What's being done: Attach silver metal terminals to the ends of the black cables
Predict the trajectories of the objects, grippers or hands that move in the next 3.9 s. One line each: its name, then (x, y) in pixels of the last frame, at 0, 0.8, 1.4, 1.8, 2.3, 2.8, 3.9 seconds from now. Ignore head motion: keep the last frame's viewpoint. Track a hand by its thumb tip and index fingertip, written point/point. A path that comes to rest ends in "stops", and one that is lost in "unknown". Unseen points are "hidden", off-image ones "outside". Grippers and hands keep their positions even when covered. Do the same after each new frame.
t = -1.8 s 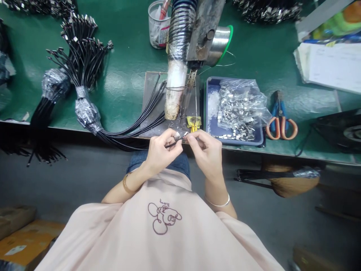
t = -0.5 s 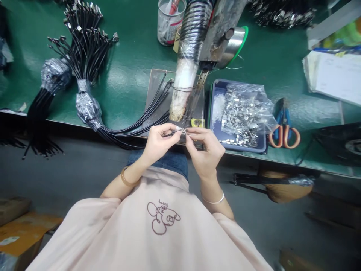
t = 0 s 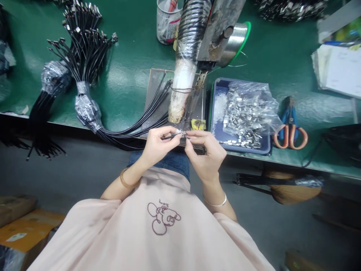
black cable: hidden hidden (170, 159) (167, 141) (170, 142) (172, 145) (168, 138)
silver metal terminal: hidden hidden (235, 137) (198, 138) (186, 137) (187, 140) (184, 136)
left hand: (182, 136)/(180, 137) (161, 121)/(163, 122) (174, 162)/(172, 153) (186, 142)/(178, 140) (187, 141)/(183, 144) (185, 143)/(185, 148) (189, 139)/(182, 140)
right hand: (187, 139)/(186, 144) (238, 133)/(247, 139) (234, 137)/(239, 139) (201, 141)/(203, 144) (188, 139)/(185, 141) (188, 142)/(186, 144) (186, 140)/(184, 142)

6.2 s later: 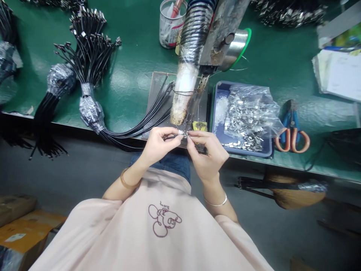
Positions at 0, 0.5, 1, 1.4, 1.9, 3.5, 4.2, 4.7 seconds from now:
black cable: (171, 137) (171, 137) (172, 139) (173, 142) (170, 142) (170, 147) stops
small black-handled cutters: hidden hidden hidden hidden hidden (299, 150) (194, 149) (193, 149)
left hand: (188, 138)/(183, 139) (184, 136)/(183, 138) (181, 139)/(186, 139) (183, 143)/(186, 143) (186, 142)/(183, 142) (187, 148)/(181, 149) (182, 145)/(180, 151) (181, 145)/(182, 149)
right hand: (188, 137)/(187, 142) (188, 136)/(187, 141) (187, 138)/(186, 143) (188, 140)/(187, 145) (202, 142)/(204, 138) (308, 147)/(297, 153) (194, 154)/(192, 143) (193, 153)/(191, 143)

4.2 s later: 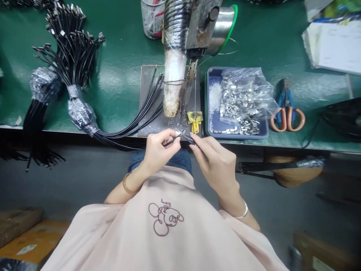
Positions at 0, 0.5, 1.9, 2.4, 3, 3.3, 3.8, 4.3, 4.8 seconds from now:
black cable: (170, 142) (170, 142) (167, 141) (166, 136) (167, 132) (167, 131) (166, 132) (169, 140) (170, 144)
small black-handled cutters: (191, 140) (190, 141) (297, 126) (281, 129) stops
left hand: (179, 138)/(178, 144) (178, 138)/(179, 142) (180, 141)/(178, 142) (182, 136)/(176, 138) (181, 131)/(179, 133) (180, 129)/(179, 130) (178, 131)/(178, 134) (185, 137)/(179, 146) (177, 143)/(185, 142)
right hand: (192, 145)/(188, 135) (191, 144)/(188, 134) (280, 110)/(299, 105) (187, 140)/(186, 137) (185, 133)/(182, 138) (185, 130)/(183, 135) (185, 133)/(183, 138) (188, 134)/(189, 137) (183, 142)/(183, 146)

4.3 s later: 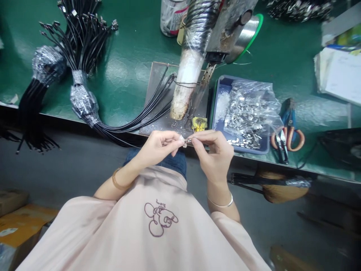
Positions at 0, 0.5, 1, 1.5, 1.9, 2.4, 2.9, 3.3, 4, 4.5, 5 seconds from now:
black cable: (171, 142) (170, 146) (176, 157) (168, 143) (171, 139) (173, 143) (173, 144) (173, 144) (172, 143) (170, 134) (171, 132)
silver metal terminal: hidden hidden hidden hidden (228, 126) (190, 137) (188, 139) (187, 139) (187, 139) (186, 132) (186, 131)
left hand: (188, 142)/(180, 149) (179, 145)/(186, 146) (190, 162)/(188, 165) (186, 146)/(179, 147) (185, 143)/(180, 139) (181, 143)/(175, 146) (179, 143)/(176, 148) (179, 144)/(175, 150) (186, 144)/(184, 144) (191, 132)/(183, 135) (191, 131)/(182, 135)
right hand: (191, 138)/(192, 142) (184, 145)/(183, 150) (218, 126)/(217, 128) (216, 129)/(217, 131) (229, 126)/(230, 129) (193, 140)/(192, 139) (190, 140)/(189, 140) (190, 141)/(189, 141) (212, 142)/(209, 140) (189, 136)/(187, 141) (188, 136)/(188, 142)

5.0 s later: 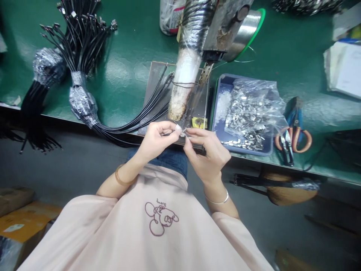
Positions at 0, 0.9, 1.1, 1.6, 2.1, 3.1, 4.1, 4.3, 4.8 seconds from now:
black cable: (169, 133) (169, 136) (168, 135) (168, 136) (170, 162) hidden hidden hidden hidden
silver metal terminal: hidden hidden hidden hidden hidden (232, 138) (188, 136) (184, 139) (183, 142)
left hand: (189, 133)/(181, 137) (186, 135)/(178, 140) (189, 132)/(178, 138) (188, 133)/(178, 140) (171, 166)/(167, 171) (169, 148)/(166, 142) (188, 145)/(181, 150) (186, 142)/(180, 145) (188, 143)/(179, 147)

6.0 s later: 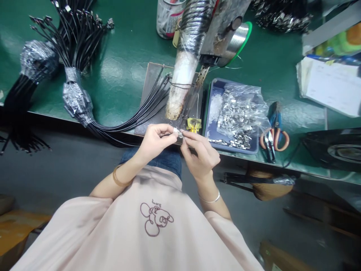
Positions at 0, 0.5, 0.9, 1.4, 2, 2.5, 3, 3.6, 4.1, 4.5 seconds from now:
left hand: (183, 136)/(179, 138) (186, 130)/(180, 132) (184, 130)/(179, 132) (179, 132)/(179, 133) (179, 131)/(179, 133) (179, 135)/(177, 139) (183, 140)/(174, 144) (180, 133)/(176, 134) (179, 132)/(176, 134) (178, 137)/(174, 143)
right hand: (184, 139)/(178, 142) (184, 135)/(183, 139) (184, 136)/(183, 141) (183, 134)/(182, 138) (184, 135)/(183, 142) (185, 135)/(183, 139) (182, 137)/(182, 141) (182, 135)/(181, 139) (182, 134)/(182, 139) (195, 138)/(195, 139)

